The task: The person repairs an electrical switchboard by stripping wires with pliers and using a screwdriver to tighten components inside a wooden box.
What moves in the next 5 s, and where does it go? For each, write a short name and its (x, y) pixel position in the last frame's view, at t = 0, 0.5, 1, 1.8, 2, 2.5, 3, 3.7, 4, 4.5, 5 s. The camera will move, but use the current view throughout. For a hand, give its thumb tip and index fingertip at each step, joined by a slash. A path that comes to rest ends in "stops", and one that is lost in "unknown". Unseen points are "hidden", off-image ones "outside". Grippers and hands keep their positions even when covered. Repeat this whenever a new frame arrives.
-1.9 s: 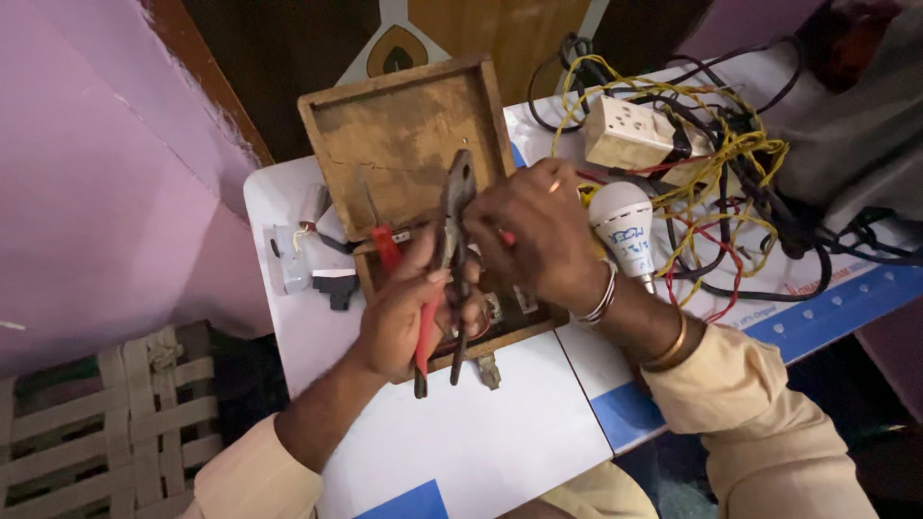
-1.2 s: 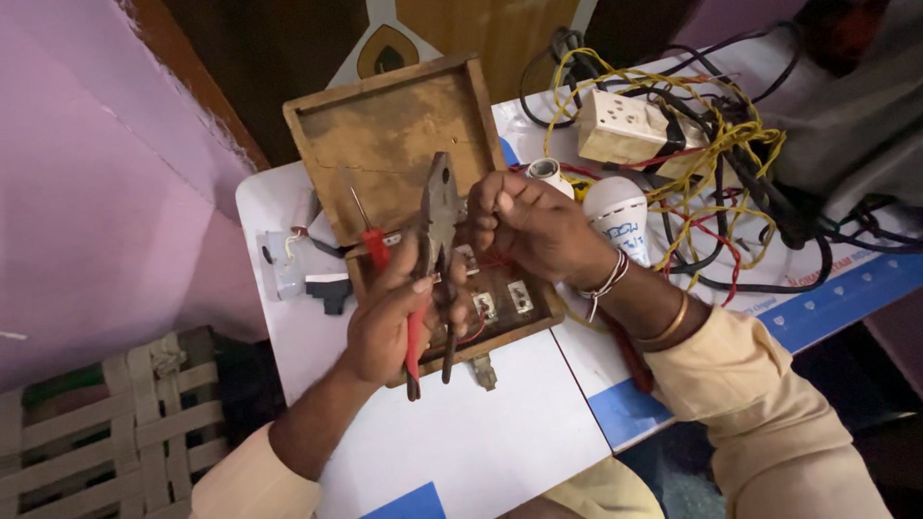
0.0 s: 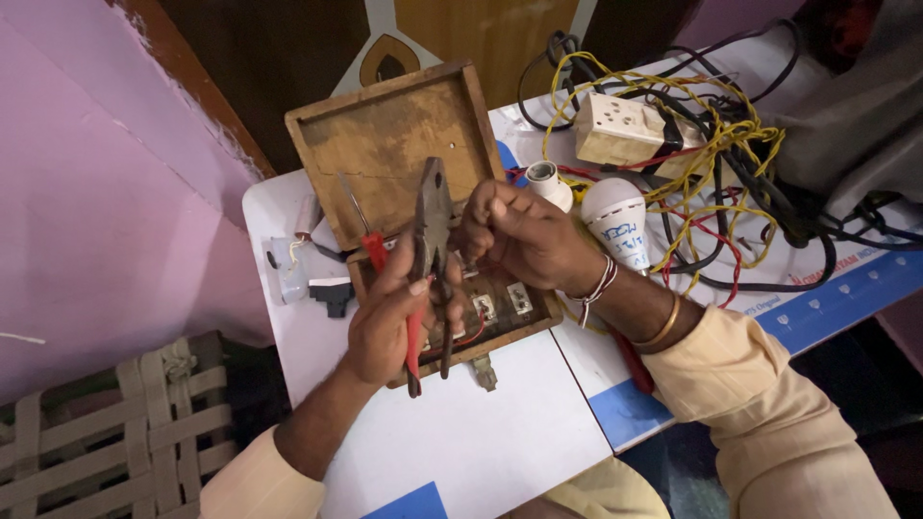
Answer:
short thin wire piece: (487, 215) (469, 219) (461, 231) (459, 219) (458, 218) (453, 228) (447, 237) (443, 245) stops
left hand: (421, 288)/(436, 213) (419, 283)/(433, 210) (418, 284)/(431, 208) (420, 286)/(436, 210) (422, 285)/(435, 211) (427, 284)/(440, 212) (436, 288)/(456, 224) (438, 295)/(451, 224) (439, 296)/(451, 223) (441, 298)/(451, 226) (445, 304)/(452, 227)
right hand: (500, 201)/(489, 223) (489, 224)/(483, 220) (486, 240)/(471, 238) (477, 220)/(467, 221) (473, 221)/(467, 215) (467, 233)/(463, 222) (465, 241)/(459, 228) (459, 251)/(459, 241) stops

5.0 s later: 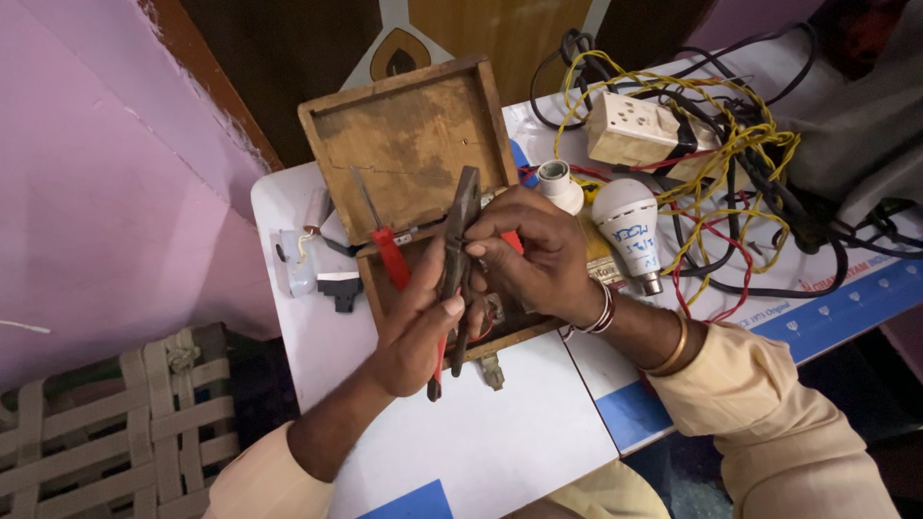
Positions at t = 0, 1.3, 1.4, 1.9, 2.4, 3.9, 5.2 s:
left hand: (457, 302)/(466, 224) (457, 327)/(447, 222) (459, 331)/(448, 222) (449, 318)/(469, 226) (437, 307)/(467, 224) (433, 301)/(446, 205) (442, 309)/(463, 215)
right hand: (477, 250)/(478, 235) (490, 244)/(487, 232) (488, 243)/(489, 229) (487, 214)/(486, 204) (488, 221)/(492, 218) (476, 227)/(474, 220) (471, 238)/(473, 222)

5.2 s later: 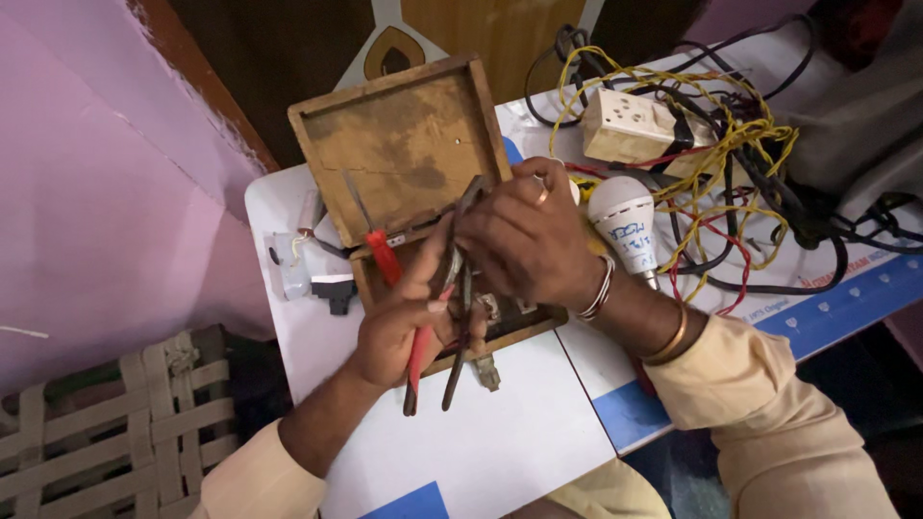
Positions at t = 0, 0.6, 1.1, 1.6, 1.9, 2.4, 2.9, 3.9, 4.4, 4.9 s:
pliers with one red handle: (450, 277) (446, 273) (438, 262) stops
short thin wire piece: hidden (490, 201) (473, 208) (475, 210) (475, 210) (471, 212) (469, 212) (460, 227) hidden hidden
left hand: (436, 310)/(456, 216) (425, 312)/(445, 212) (415, 290)/(437, 206) (417, 293)/(434, 207) (419, 295)/(434, 203) (421, 297)/(433, 207) (420, 296)/(432, 209) (419, 294)/(424, 208) (442, 298)/(430, 211) (420, 297)/(434, 211)
right hand: (464, 238)/(465, 222) (503, 182)/(505, 179) (488, 202)/(475, 212) (490, 200)/(474, 214) (491, 202)/(473, 213) (485, 209)/(471, 215) (482, 217)/(478, 211) (474, 233)/(468, 225) stops

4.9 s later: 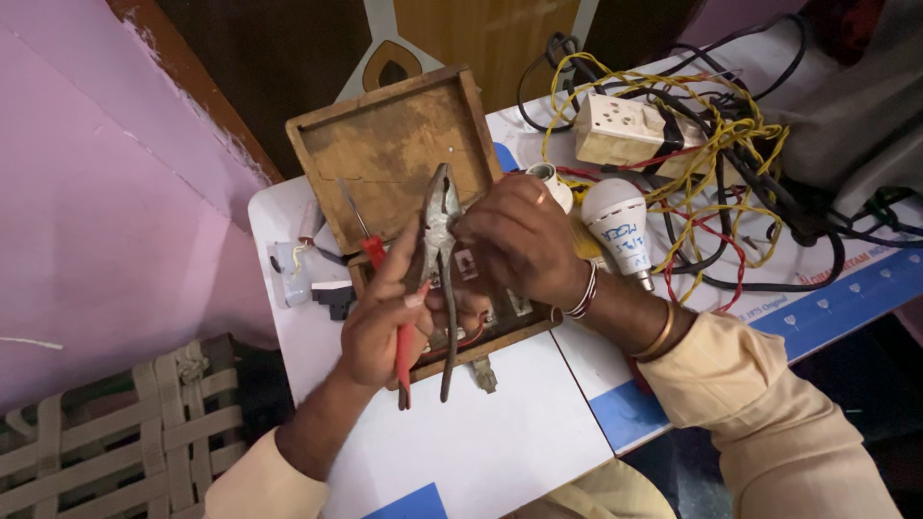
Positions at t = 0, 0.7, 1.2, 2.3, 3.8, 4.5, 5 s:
left hand: (413, 299)/(427, 213) (406, 286)/(434, 217) (412, 285)/(445, 223) (397, 285)/(426, 211) (395, 284)/(415, 205) (426, 300)/(439, 221) (427, 302)/(442, 229)
right hand: (471, 238)/(462, 223) (469, 237)/(467, 230) (468, 240)/(461, 195) (477, 226)/(453, 229) (482, 228)/(472, 221) (469, 266)/(459, 241) (474, 220)/(463, 201)

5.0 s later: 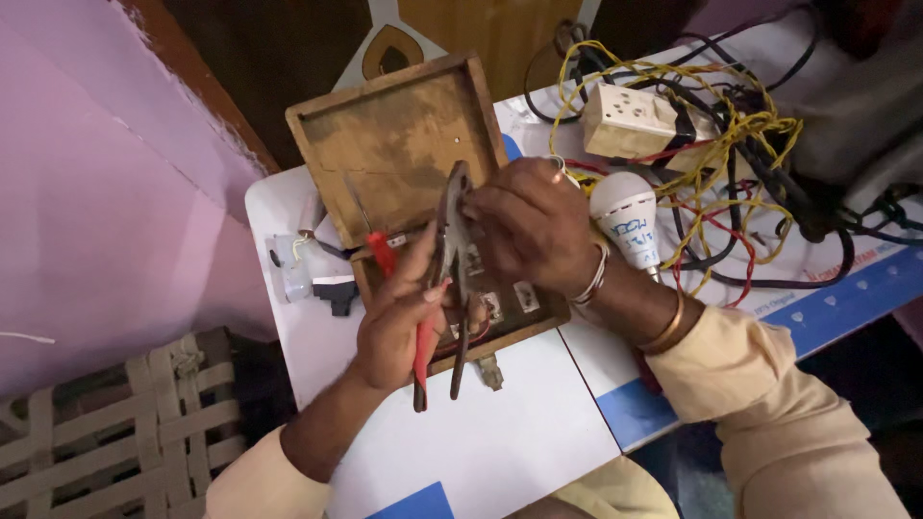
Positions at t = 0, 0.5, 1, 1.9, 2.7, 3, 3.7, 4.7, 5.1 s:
pliers with one red handle: (447, 268) (445, 265) (440, 262) (444, 265) (448, 268) (445, 264) (447, 259) (457, 236) (458, 244)
left hand: (432, 298)/(447, 224) (433, 292)/(449, 213) (427, 295)/(434, 218) (430, 297)/(442, 217) (430, 299)/(449, 222) (430, 296)/(446, 216) (436, 291)/(444, 210) (464, 265)/(453, 193) (458, 276)/(453, 197)
right hand: (481, 215)/(471, 195) (477, 249)/(462, 242) (527, 180)/(507, 190) (485, 242)/(475, 230) (476, 227)/(476, 218) (467, 251)/(466, 245) (496, 196)/(488, 191) (504, 176)/(498, 174) (484, 198)/(485, 193)

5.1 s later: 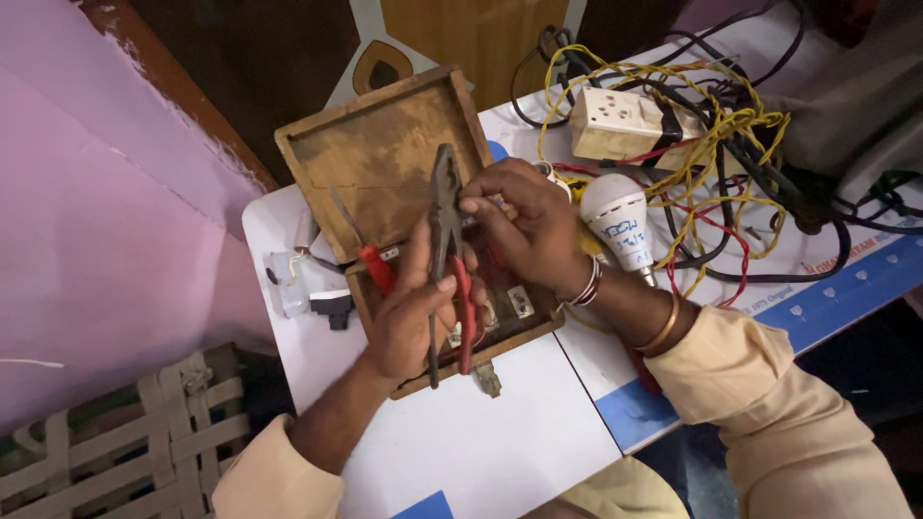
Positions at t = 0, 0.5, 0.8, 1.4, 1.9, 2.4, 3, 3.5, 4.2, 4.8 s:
left hand: (448, 283)/(441, 205) (444, 290)/(457, 230) (443, 279)/(451, 225) (450, 278)/(461, 244) (427, 260)/(454, 223) (426, 258)/(437, 197) (422, 266)/(433, 205) (420, 267)/(437, 206) (410, 264)/(437, 218) (416, 262)/(440, 208)
right hand: (470, 204)/(471, 199) (471, 206)/(473, 196) (467, 215)/(459, 207) (457, 209)/(457, 194) (466, 204)/(462, 196) (461, 215)/(463, 203) (465, 191)/(465, 177) (461, 226)/(451, 212) (455, 276)/(436, 247) (467, 233)/(453, 219)

